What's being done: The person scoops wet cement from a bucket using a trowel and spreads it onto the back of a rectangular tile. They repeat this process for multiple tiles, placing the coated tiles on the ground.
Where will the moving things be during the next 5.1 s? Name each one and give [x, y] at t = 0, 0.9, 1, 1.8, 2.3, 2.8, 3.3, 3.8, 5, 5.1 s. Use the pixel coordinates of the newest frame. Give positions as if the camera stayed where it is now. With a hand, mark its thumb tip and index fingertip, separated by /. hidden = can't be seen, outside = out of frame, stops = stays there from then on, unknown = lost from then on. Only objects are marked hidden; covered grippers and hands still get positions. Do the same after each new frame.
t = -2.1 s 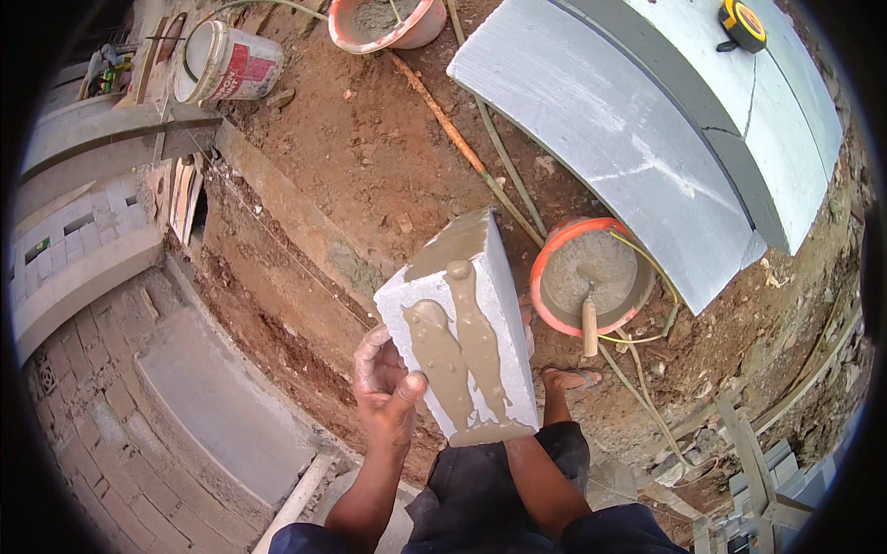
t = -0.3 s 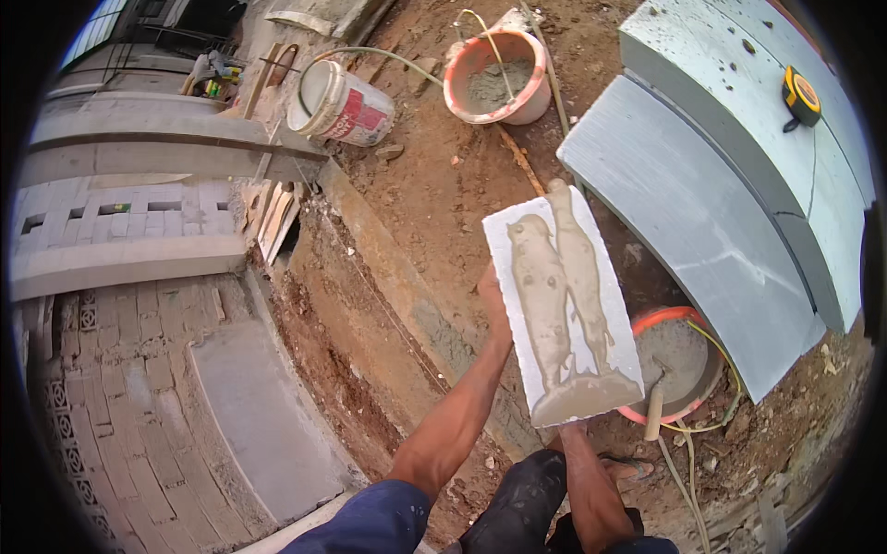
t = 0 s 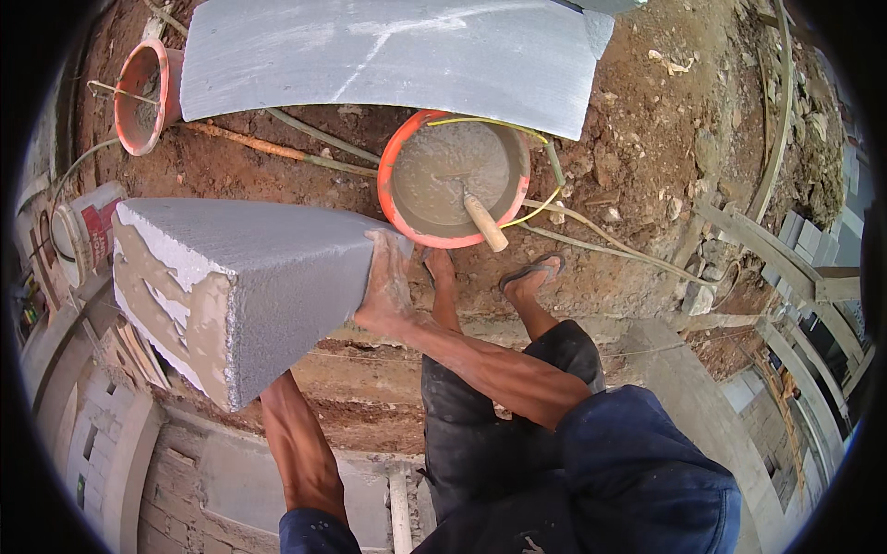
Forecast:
mortar-coated grey block: [243, 291] [638, 394] [661, 388] [628, 413] [600, 395] [599, 360] [601, 352] stops
thin string guide line: hidden hidden hidden [629, 353] [609, 349] [613, 352] [611, 349] [612, 349] [603, 339] [603, 339]
left hand: [253, 324]/[248, 310] [553, 305]/[553, 279] [593, 305]/[592, 285] [611, 380]/[611, 379] [606, 326]/[606, 317] [614, 346]/[615, 337] [616, 349]/[616, 342] [617, 354]/[619, 348] [607, 359]/[607, 352] [607, 360]/[608, 353]
right hand: [339, 298]/[372, 234] [672, 457]/[734, 397] [680, 453]/[740, 400] [612, 454]/[621, 454] [591, 408]/[594, 423] [591, 364]/[594, 383] [594, 354]/[594, 375] [593, 353]/[592, 374] [596, 341]/[592, 367] [595, 341]/[591, 367]

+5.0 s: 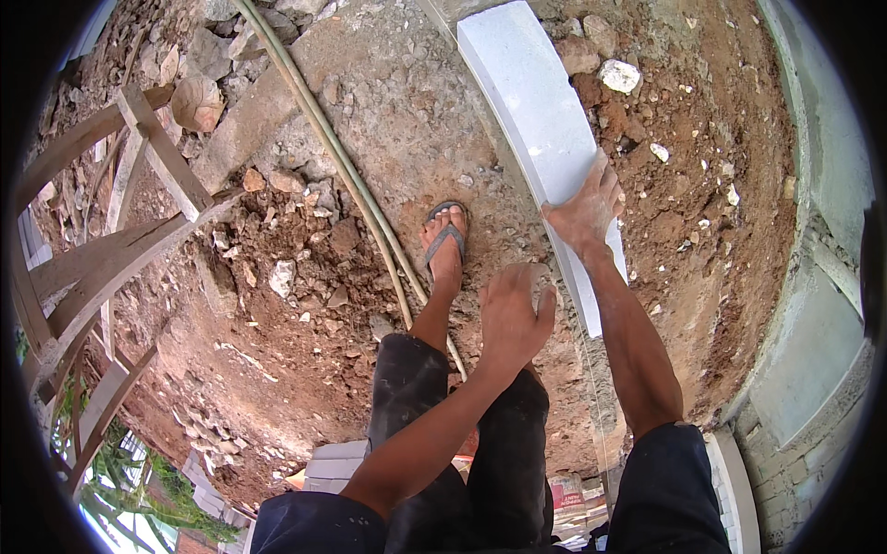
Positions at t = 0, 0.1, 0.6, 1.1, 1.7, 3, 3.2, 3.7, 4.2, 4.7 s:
mortar-coated grey block: [546, 145] [547, 146] [552, 159] [569, 175] [562, 177] [560, 204] [556, 204] [557, 195] [549, 164] [550, 162]
left hand: [548, 295]/[539, 270] [550, 294]/[541, 268] [541, 285]/[530, 265] [508, 244]/[502, 234] [531, 34]/[526, 15] [501, 10]/outside [491, 5]/outside [538, 73]/[538, 33] [447, 305]/[431, 288] [499, 308]/[490, 300]
right hand: [543, 201]/[605, 152] [544, 202]/[604, 152] [571, 194]/[599, 150] [580, 182]/[597, 155] [637, 287]/[608, 291] [626, 274]/[615, 294] [626, 279]/[610, 303] [627, 296]/[616, 297] [588, 374]/[603, 362] [585, 335]/[603, 321]

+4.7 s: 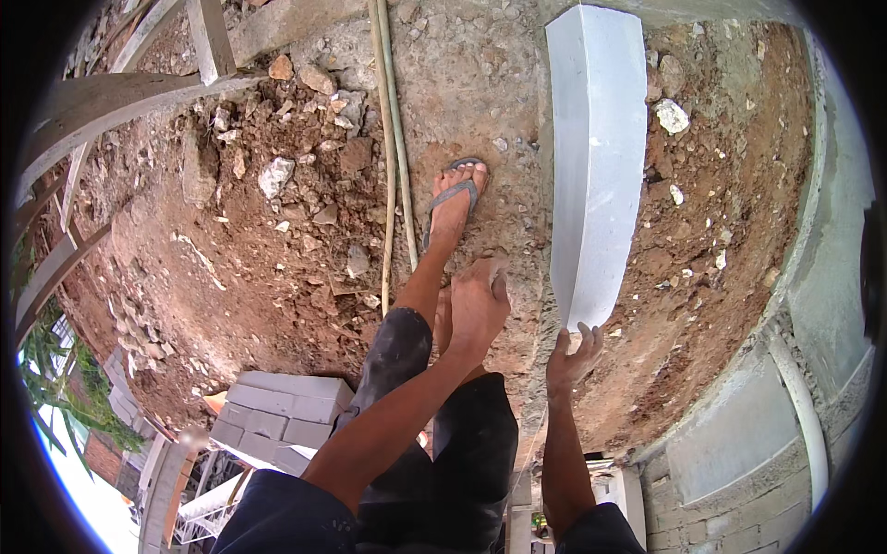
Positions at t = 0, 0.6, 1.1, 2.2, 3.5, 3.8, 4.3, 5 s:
mortar-coated grey block: [597, 159] [594, 157] [601, 165] [610, 159] [614, 152] [647, 171] [721, 331] [430, 354]
thin string guide line: [588, 159] [588, 159] hidden [595, 145] [608, 125] [604, 154] [590, 139] outside
left hand: [502, 276]/[495, 266] [542, 305]/[540, 304] [503, 262]/[505, 261] [517, 259]/[518, 257] [547, 244]/[544, 242] [555, 252]/[549, 248] [555, 298]/[552, 287] [234, 281]/[256, 286]
right hand: [564, 330]/[584, 322] [572, 304]/[593, 284] [593, 288]/[609, 268] [609, 207]/[653, 175] [599, 204]/[667, 164] [638, 240]/[704, 193] [684, 434]/[777, 364] [511, 490]/[513, 454]

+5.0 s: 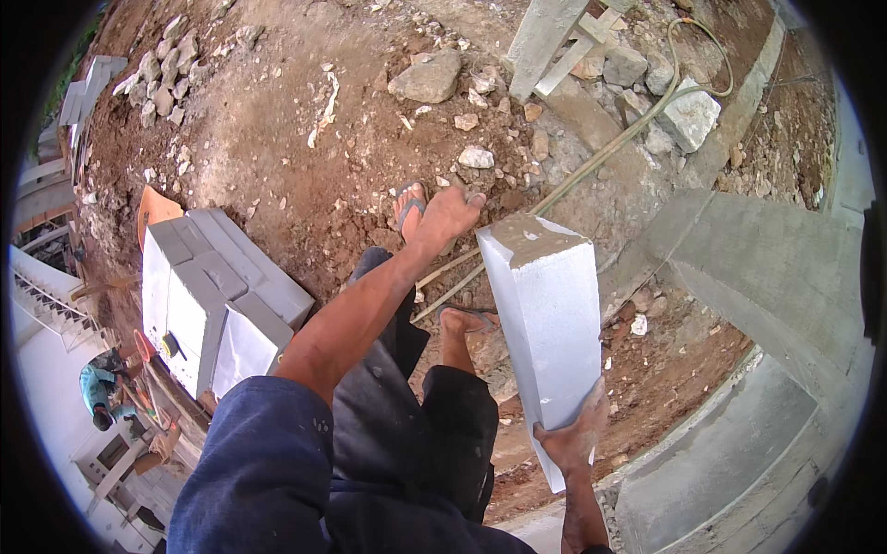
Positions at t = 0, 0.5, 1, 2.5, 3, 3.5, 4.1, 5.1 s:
mortar-coated grey block: [546, 332] [506, 290] [386, 118] [557, 58] [548, 56] [585, 93] [574, 73] [524, 86]
left hand: [483, 199]/[466, 209] [426, 173]/[425, 186] outside/[281, 33] outside outside outside outside [343, 168]/[319, 160]
right hand: [540, 426]/[603, 379] [535, 363]/[574, 288] [452, 191]/[494, 120] [509, 116]/[542, 96] [511, 88]/[542, 73] [514, 121]/[550, 111] [538, 101]/[577, 89] [568, 94]/[625, 85]

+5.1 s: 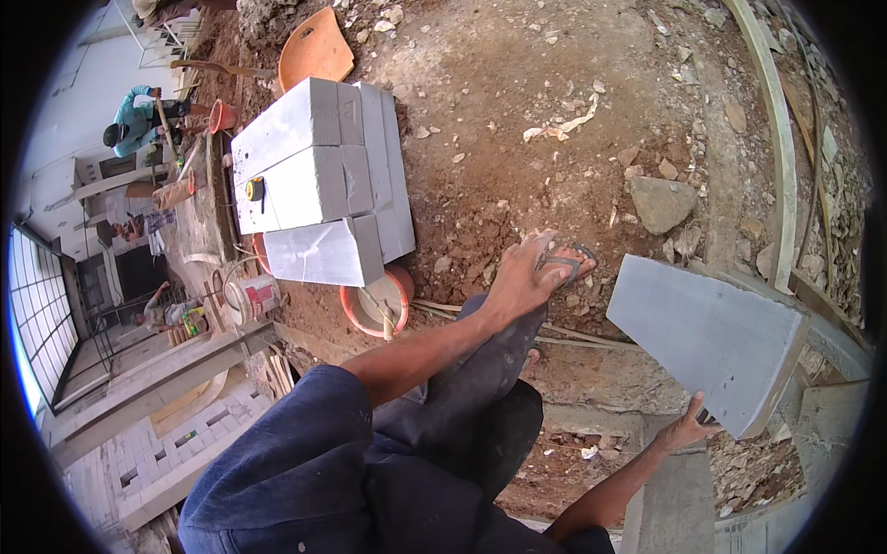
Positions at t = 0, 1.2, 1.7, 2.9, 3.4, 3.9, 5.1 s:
wooden-handled trowel: [387, 321] [387, 321] [385, 318] [387, 333] [418, 369] [458, 366] [499, 443]
orange bucket of smooth wet mortar: [377, 299] [377, 299] [377, 299] [381, 298] [381, 300] [383, 300] [452, 316]
left hand: [558, 278]/[544, 235] [374, 394]/[368, 387] [351, 396]/[352, 392] [352, 291]/[358, 292] [351, 295]/[355, 295] [346, 296]/[341, 290] [395, 307]/[390, 311]
right hand: [703, 389]/[728, 408] [442, 348]/[442, 347] [402, 320]/[414, 316] [393, 359]/[398, 363] [423, 399]/[429, 398] [472, 389]/[479, 381] [474, 429]/[478, 433]

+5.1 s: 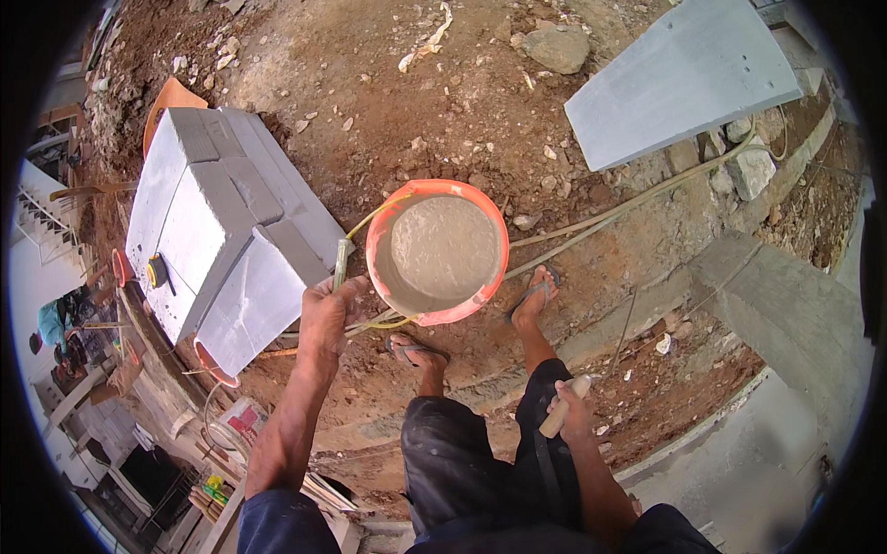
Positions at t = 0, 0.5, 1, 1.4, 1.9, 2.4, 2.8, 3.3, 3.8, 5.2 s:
wooden-handled trowel: [599, 371] [600, 368] [617, 345] [509, 352] [210, 416] [188, 375] [199, 384] [215, 367] [205, 351] [263, 457]
orange bucket of smooth wet mortar: [437, 252] [423, 164] [415, 170] stops
orange bucket of thick cement: [215, 366] [215, 366] [215, 366] [215, 366] [215, 366] [215, 366] [241, 355] [229, 352] [222, 355] [257, 449]
left hand: [359, 279]/[356, 289] [385, 195]/[381, 193] [391, 286]/[383, 289] [352, 413]/[360, 415] [304, 474]/[301, 481] [207, 362]/[210, 375] [249, 402]/[257, 404] [217, 374]/[230, 368] [209, 359]/[217, 358] [236, 455]/[232, 452]
right hand: [557, 384]/[563, 387] [583, 387]/[590, 375] [600, 381]/[601, 366] [534, 387]/[547, 366] [240, 428]/[243, 414] [201, 377]/[211, 379] [209, 391]/[217, 379] [223, 372]/[226, 359] [215, 355]/[223, 348] [269, 470]/[276, 463]

